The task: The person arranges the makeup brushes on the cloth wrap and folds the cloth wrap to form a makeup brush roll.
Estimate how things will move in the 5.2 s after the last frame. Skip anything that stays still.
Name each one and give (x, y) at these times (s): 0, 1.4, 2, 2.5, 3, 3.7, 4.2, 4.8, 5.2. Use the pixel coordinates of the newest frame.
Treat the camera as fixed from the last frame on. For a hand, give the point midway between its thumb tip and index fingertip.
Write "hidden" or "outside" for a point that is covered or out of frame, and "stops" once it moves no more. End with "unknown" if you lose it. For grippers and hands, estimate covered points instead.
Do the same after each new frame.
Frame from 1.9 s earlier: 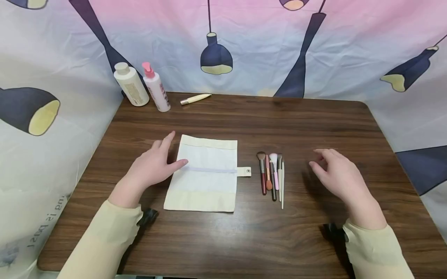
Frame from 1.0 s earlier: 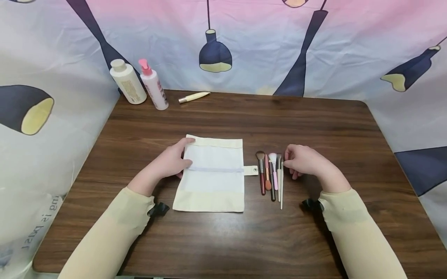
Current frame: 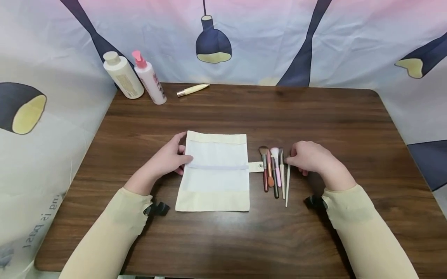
thin white makeup brush: (288, 182) (303, 180) (286, 155) (250, 144) (241, 144) (236, 161) (236, 167) (235, 171) (235, 171)
right hand: (287, 163) (288, 163) (278, 139) (250, 124) (238, 126) (229, 138) (228, 148) (227, 153) (227, 154)

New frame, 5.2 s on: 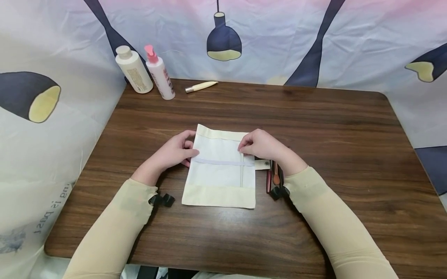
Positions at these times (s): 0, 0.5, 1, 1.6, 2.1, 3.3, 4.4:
cream-handled makeup brush with dark tip: (292, 173) (292, 173) (292, 173) (292, 173) (292, 174) (293, 166) (250, 141)
right hand: (234, 151) (234, 153) (240, 139) (278, 142) (287, 153) (285, 151) (251, 128)

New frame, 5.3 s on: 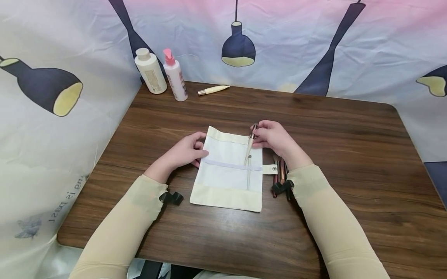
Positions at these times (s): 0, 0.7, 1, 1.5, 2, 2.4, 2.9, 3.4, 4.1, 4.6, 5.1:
cream-handled makeup brush with dark tip: (250, 144) (246, 155) (244, 159) (243, 165) (243, 167) stops
right hand: (248, 131) (243, 134) (240, 137) (240, 142) (240, 145) (242, 147) (239, 150) (240, 152) (239, 147) (271, 149) (285, 154)

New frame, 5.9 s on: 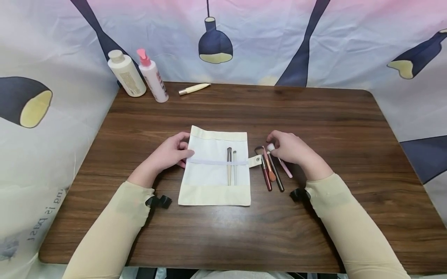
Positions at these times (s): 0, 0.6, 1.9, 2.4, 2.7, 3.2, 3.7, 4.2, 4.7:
pink makeup brush with white bristles: (281, 161) (274, 151) (231, 127) (222, 143) (221, 148) (221, 161) (220, 167) (221, 170) (221, 173)
right hand: (265, 146) (264, 137) (226, 109) (215, 128) (214, 134) (217, 142) (216, 150) (218, 151) (217, 156)

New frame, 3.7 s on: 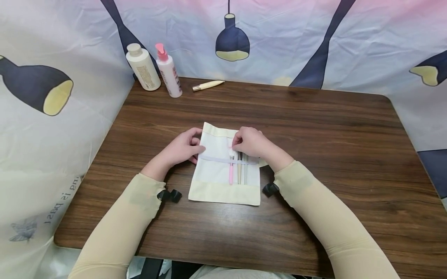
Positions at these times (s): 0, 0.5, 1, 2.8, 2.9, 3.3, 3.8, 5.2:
right hand: (228, 148) (230, 149) (229, 154) (228, 152) (228, 153) (228, 150) (274, 136) (278, 153)

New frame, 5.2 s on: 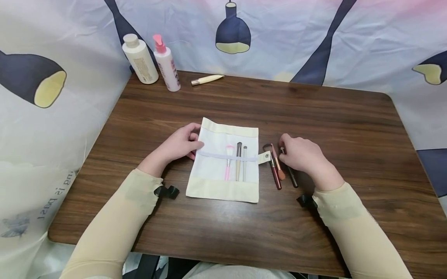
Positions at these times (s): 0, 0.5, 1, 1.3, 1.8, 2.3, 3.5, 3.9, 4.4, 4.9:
black-handled makeup brush: (289, 168) (289, 158) (262, 140) (258, 139) (256, 145) (254, 147) (251, 159) (250, 165) stops
right hand: (277, 150) (277, 139) (260, 120) (256, 121) (252, 125) (250, 129) (245, 139) (244, 145) (245, 141) (247, 139)

